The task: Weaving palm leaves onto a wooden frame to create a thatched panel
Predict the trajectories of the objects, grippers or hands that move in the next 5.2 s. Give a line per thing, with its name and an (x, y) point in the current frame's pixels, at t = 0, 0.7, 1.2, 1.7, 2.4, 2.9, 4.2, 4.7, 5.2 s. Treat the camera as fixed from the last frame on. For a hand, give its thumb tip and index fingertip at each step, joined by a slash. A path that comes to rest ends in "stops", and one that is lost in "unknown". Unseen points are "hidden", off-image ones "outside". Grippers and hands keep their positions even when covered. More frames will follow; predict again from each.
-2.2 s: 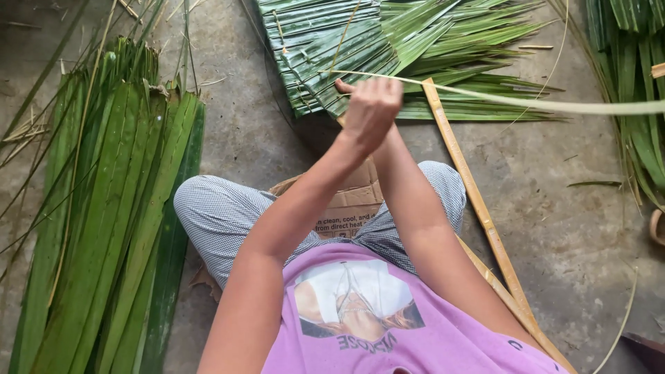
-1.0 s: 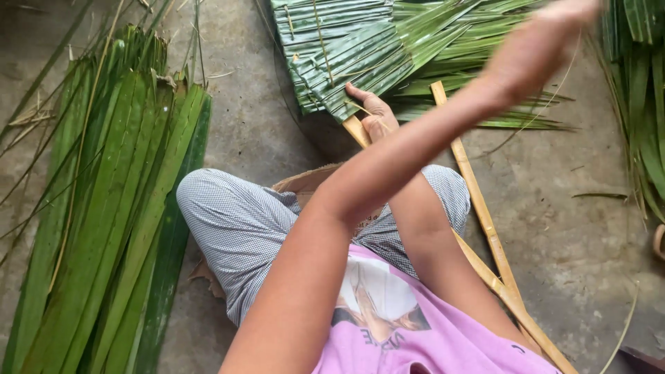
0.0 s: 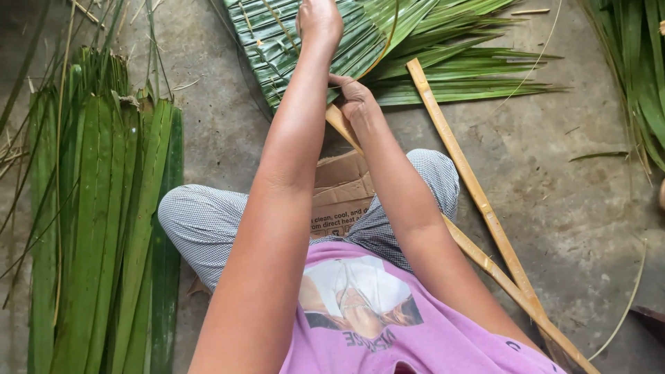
bamboo slat with stitched palm leaves: (348, 50) (369, 45) (329, 49) (329, 53) (329, 54) (331, 52) (330, 56) stops
long thin pale stitching strip: (389, 44) (399, 44) (396, 54) (389, 62) (411, 58) (435, 65) (326, 118) (333, 126) (516, 116)
left hand: (324, 13)/(329, 10) (344, 18)/(344, 11) (388, 107)/(400, 63) (327, 92)/(327, 93) (367, 98)/(360, 76) (392, 119)/(397, 98) (422, 142)/(435, 115) (415, 139)/(422, 131) (371, 106)/(377, 94)
right hand: (321, 77)/(324, 80) (328, 74)/(326, 75) (334, 82)/(337, 69) (324, 74)/(325, 82) (348, 84)/(348, 92) (329, 79)/(330, 89) (336, 73)/(333, 79) (333, 78)/(327, 81) (345, 95)/(330, 87)

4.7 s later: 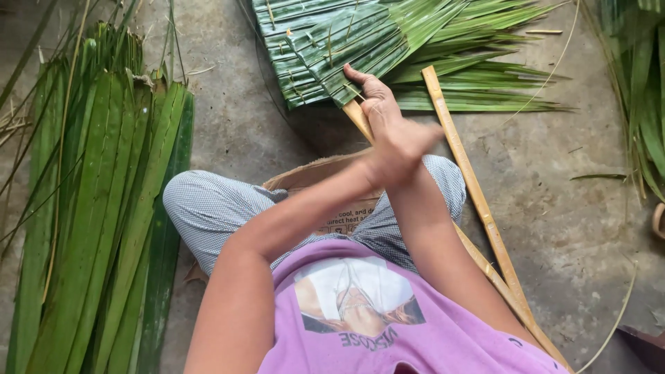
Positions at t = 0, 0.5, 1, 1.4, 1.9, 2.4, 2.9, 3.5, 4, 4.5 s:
bamboo slat with stitched palm leaves: (350, 51) (351, 51) (349, 47) (348, 49) (345, 51) (344, 46) (349, 45) (347, 43) (350, 50) (350, 33)
long thin pale stitching strip: (366, 103) (542, 108) (511, 143) (360, 100) (470, 108) (380, 114) (521, 90) (521, 90) (521, 90) (532, 115)
left hand: (429, 136)/(437, 128) (388, 101)/(395, 89) (442, 154)/(444, 146) (408, 117)/(412, 110) (427, 143)/(425, 140) (437, 147)/(442, 131) (329, 54)/(306, 62) (332, 56)/(322, 65) (365, 132)/(366, 143) (376, 125)/(380, 134)
right hand: (351, 71)/(345, 74) (362, 89)/(347, 80) (350, 72)/(345, 72) (355, 77)/(342, 80) (341, 66)/(338, 74) (351, 77)/(346, 63) (364, 52)/(363, 53) (372, 57)/(365, 60) (514, 222)/(508, 237) (515, 261)/(511, 279)

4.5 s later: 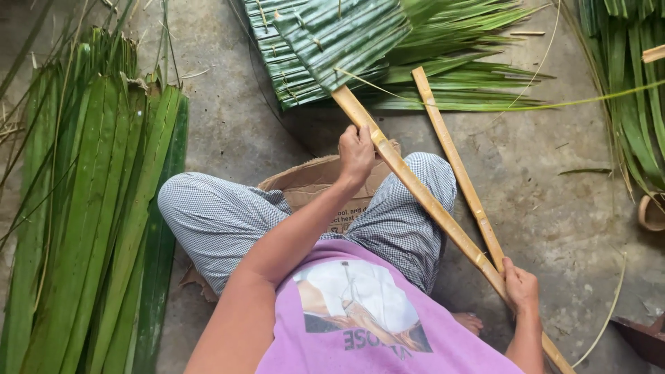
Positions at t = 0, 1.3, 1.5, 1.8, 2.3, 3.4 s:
bamboo slat with stitched palm leaves: (339, 35) (306, 14) stops
left hand: (366, 125)/(370, 134) (322, 67)/(329, 74) (324, 70)/(333, 79) (327, 69)/(336, 79) (326, 75)/(336, 84) (112, 183)/(92, 179)
right hand: (505, 258)/(502, 276) (467, 256)/(478, 246) (472, 255)/(477, 247) (484, 250)/(485, 248) (479, 252)/(478, 249) (425, 159)/(427, 145)

